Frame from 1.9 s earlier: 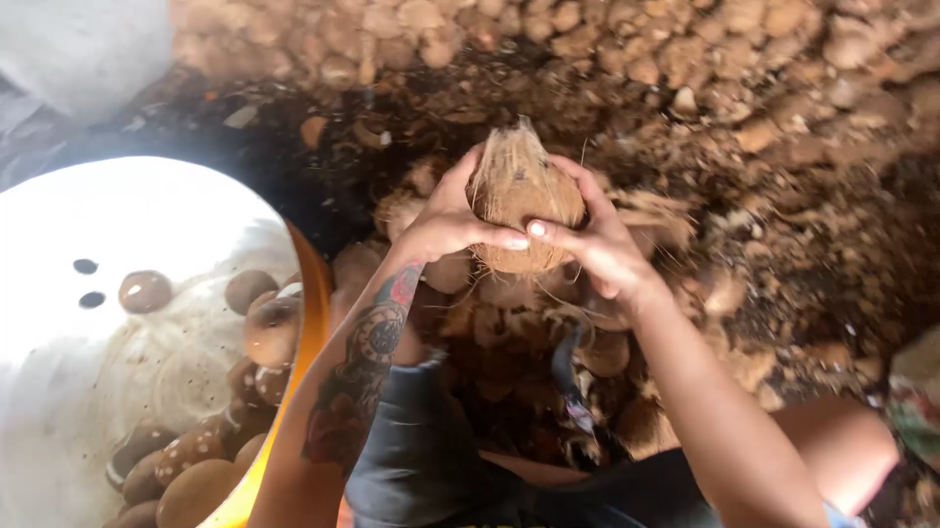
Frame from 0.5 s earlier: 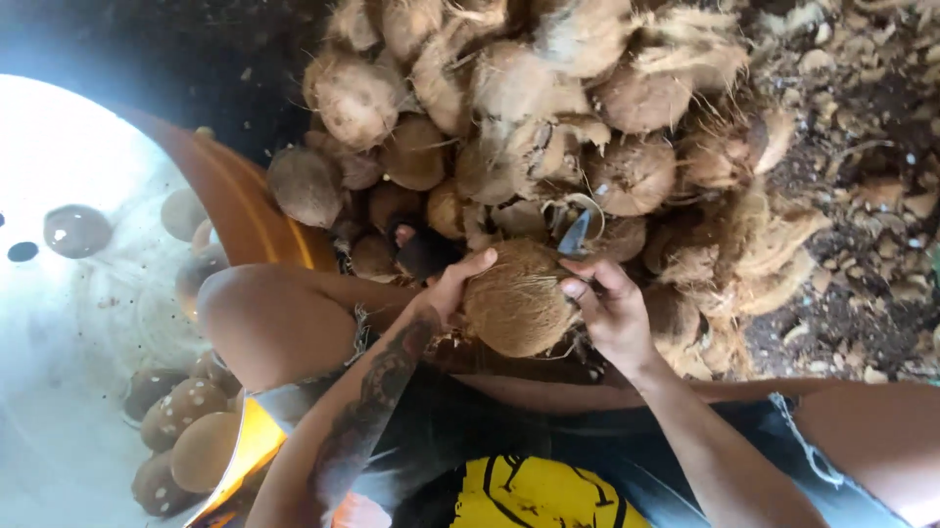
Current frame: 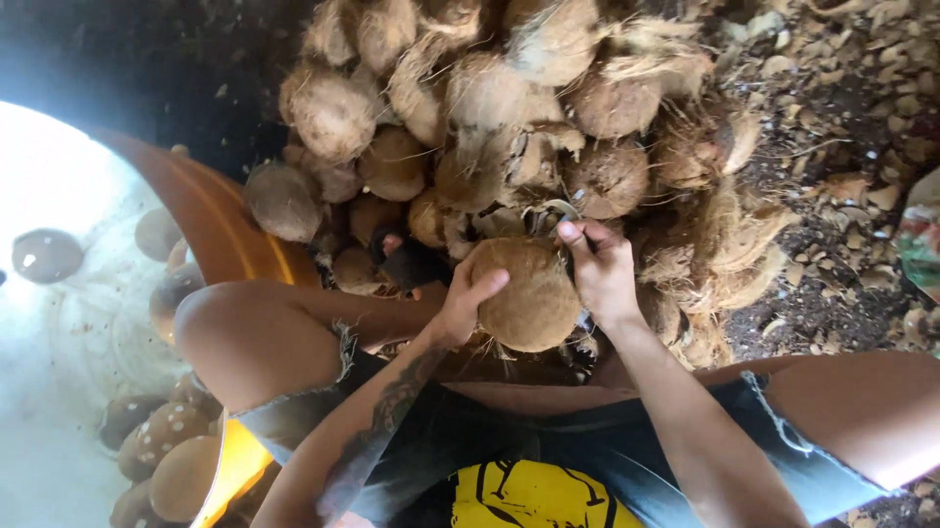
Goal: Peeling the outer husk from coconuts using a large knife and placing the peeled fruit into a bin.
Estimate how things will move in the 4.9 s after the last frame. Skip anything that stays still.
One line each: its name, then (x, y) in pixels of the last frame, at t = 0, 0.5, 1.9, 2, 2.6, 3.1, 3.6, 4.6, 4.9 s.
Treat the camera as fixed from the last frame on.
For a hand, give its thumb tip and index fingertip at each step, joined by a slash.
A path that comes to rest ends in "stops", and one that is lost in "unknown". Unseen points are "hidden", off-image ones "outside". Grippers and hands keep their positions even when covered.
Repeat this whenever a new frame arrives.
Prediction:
brown fibrous coconut: (526, 295) (520, 277) (526, 312) (532, 308) (532, 319) (528, 313) (528, 314) (531, 310) (492, 284)
left hand: (526, 273)/(520, 232) (517, 299)/(509, 224) (554, 322)/(544, 261) (557, 312)/(547, 255) (561, 340)/(541, 275) (541, 329)/(536, 265) (554, 316)/(544, 258) (521, 298)/(523, 250) (471, 230)/(437, 242)
right hand: (562, 223)/(557, 243) (560, 243)/(559, 250) (531, 256)/(527, 254) (523, 265)/(520, 257) (537, 250)/(530, 259) (529, 256)/(522, 264) (544, 247)/(544, 249) (679, 190)/(675, 198) (690, 216)/(710, 208)

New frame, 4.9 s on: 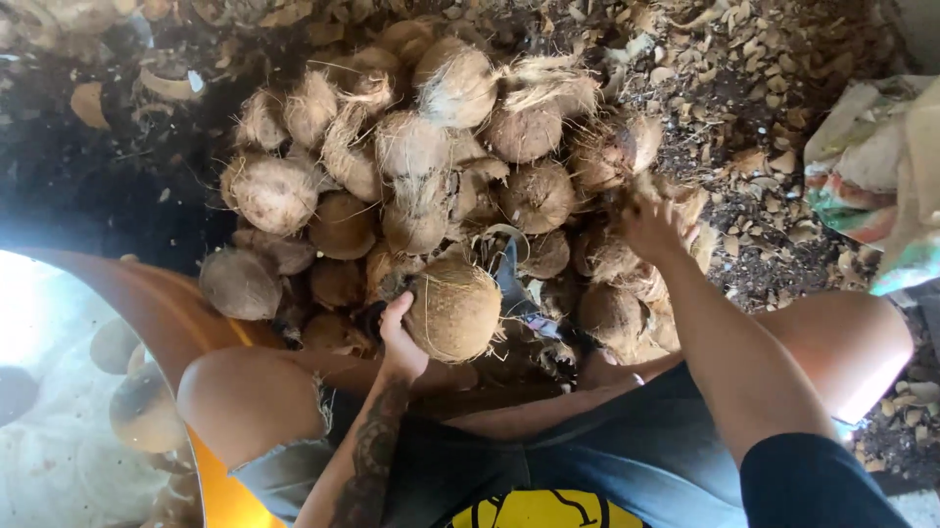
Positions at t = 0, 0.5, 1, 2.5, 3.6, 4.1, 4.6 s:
brown fibrous coconut: (452, 309) (478, 309) (484, 333) (487, 340) (451, 305) (457, 296) (466, 304)
left hand: (418, 261)/(394, 284) (444, 258)/(435, 244) (496, 338)/(483, 286) (463, 367)/(502, 281) (410, 298)/(451, 284) (420, 289)/(444, 274) (443, 331)/(447, 292)
right hand: (621, 213)/(638, 203) (499, 260)/(495, 258) (469, 302)/(472, 274) (549, 236)/(528, 249) (809, 112)/(762, 117) (537, 225)/(548, 204) (515, 233)/(504, 246)

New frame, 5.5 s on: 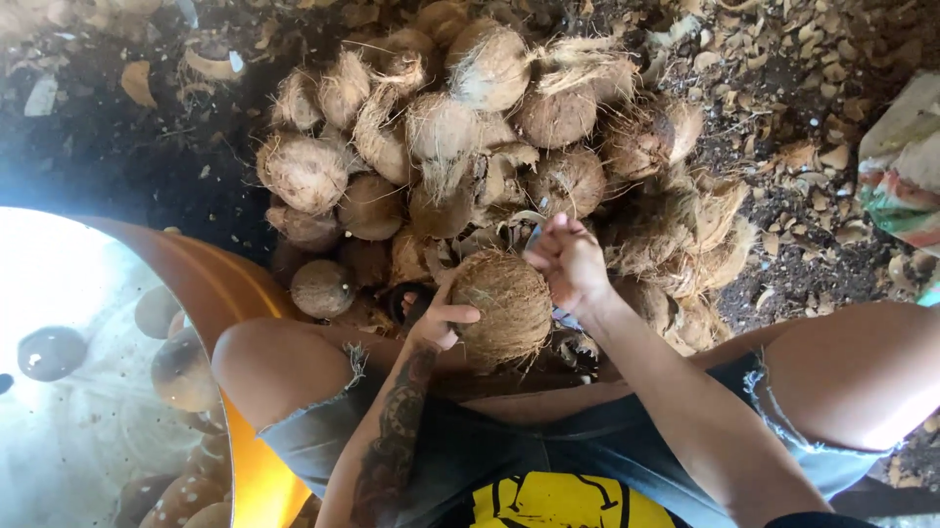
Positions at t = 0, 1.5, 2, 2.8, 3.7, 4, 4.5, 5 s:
brown fibrous coconut: (499, 305) (507, 317) (509, 301) (489, 283) (475, 272) (480, 278) (494, 277) (514, 288)
left hand: (464, 317)/(481, 288) (512, 348)/(507, 264) (520, 320)/(502, 257) (476, 267)/(477, 234) (433, 252)/(462, 244) (455, 251)/(478, 248) (458, 260)/(485, 251) (475, 269)/(502, 257)
right hand: (561, 217)/(551, 230) (551, 244)/(558, 245) (524, 256)/(527, 258) (569, 222)/(568, 224) (499, 273)/(511, 251) (504, 280)/(493, 277) (565, 205)/(564, 196) (570, 223)/(560, 204)

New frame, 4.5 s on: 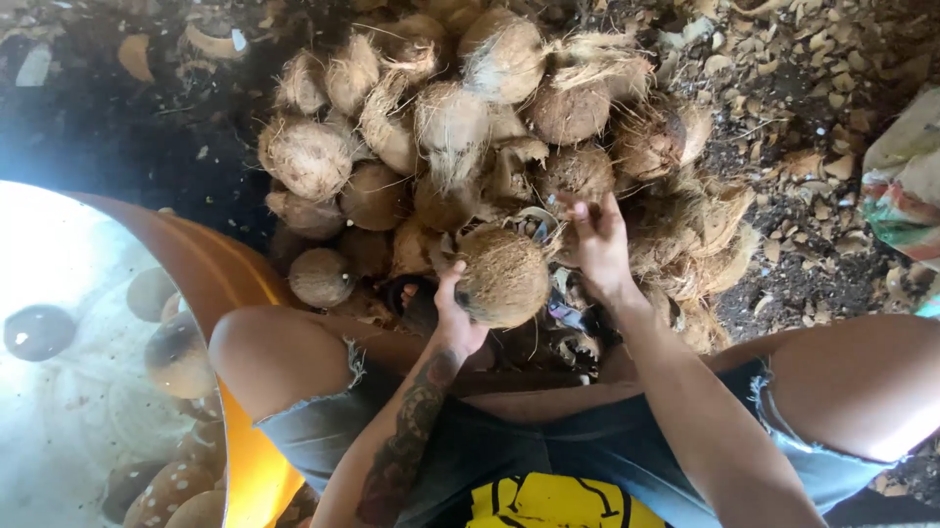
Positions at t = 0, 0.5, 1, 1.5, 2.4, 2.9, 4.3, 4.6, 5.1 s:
brown fibrous coconut: (499, 276) (519, 288) (493, 274) (497, 282) (489, 286) (492, 280) (474, 274) stops
left hand: (464, 257)/(490, 248) (481, 267)/(508, 256) (455, 261)/(483, 248) (474, 273)/(492, 258) (438, 273)/(473, 255) (457, 267)/(477, 252) (426, 262)/(463, 246) (432, 268)/(463, 249) (437, 264)/(457, 239)
right hand: (576, 205)/(574, 196) (579, 224)/(570, 205) (508, 266)/(509, 247) (516, 281)/(509, 265) (546, 243)/(545, 235) (541, 247)/(538, 232) (571, 200)/(567, 210) (554, 242)/(538, 217) (530, 242)/(530, 275)

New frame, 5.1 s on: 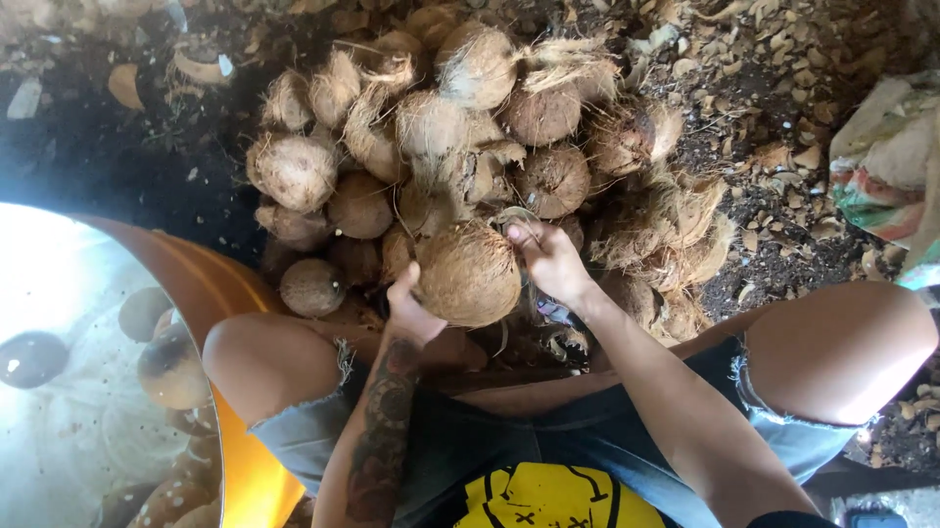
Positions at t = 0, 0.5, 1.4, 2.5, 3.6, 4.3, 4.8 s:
brown fibrous coconut: (467, 274) (483, 277) (437, 243) (432, 251) (439, 259) (438, 255) (454, 260)
large curved knife: (538, 295) (538, 295) (538, 295) (505, 254) (486, 294) (533, 279) (511, 282)
left hand: (425, 262)/(444, 239) (447, 270)/(469, 244) (379, 214)/(411, 193) (375, 229)/(406, 218) (399, 242)/(433, 233) (392, 243)/(432, 233) (413, 240)/(440, 242)
right hand: (511, 234)/(513, 266) (527, 217)/(521, 246) (613, 211)/(641, 182) (523, 305)/(541, 301) (525, 371)/(530, 369) (533, 382)/(538, 374) (516, 350)/(523, 365)

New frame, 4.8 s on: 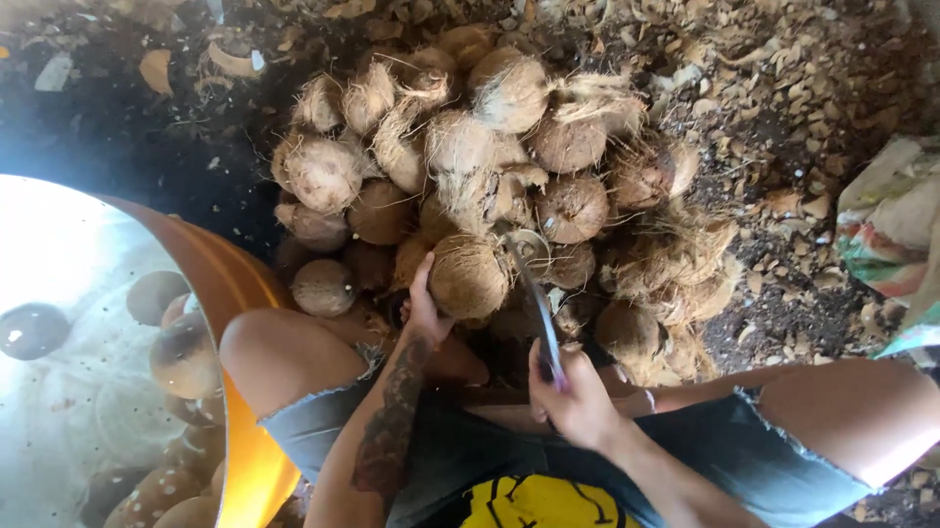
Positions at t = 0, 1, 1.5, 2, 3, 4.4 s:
brown fibrous coconut: (468, 276) (468, 273) (466, 286) (449, 272) stops
large curved knife: (539, 312) (543, 306) (542, 336) (526, 325) (732, 430) (553, 363)
left hand: (431, 253)/(456, 256) (439, 263)/(454, 245) (437, 259)/(463, 251) (420, 266)/(433, 246) (413, 257)/(450, 248) (410, 245)/(437, 237)
right hand: (525, 372)/(531, 387) (511, 390)/(520, 375) (542, 374)/(548, 384) (536, 372)/(540, 370) (558, 386)/(570, 396) (537, 373)/(540, 386)

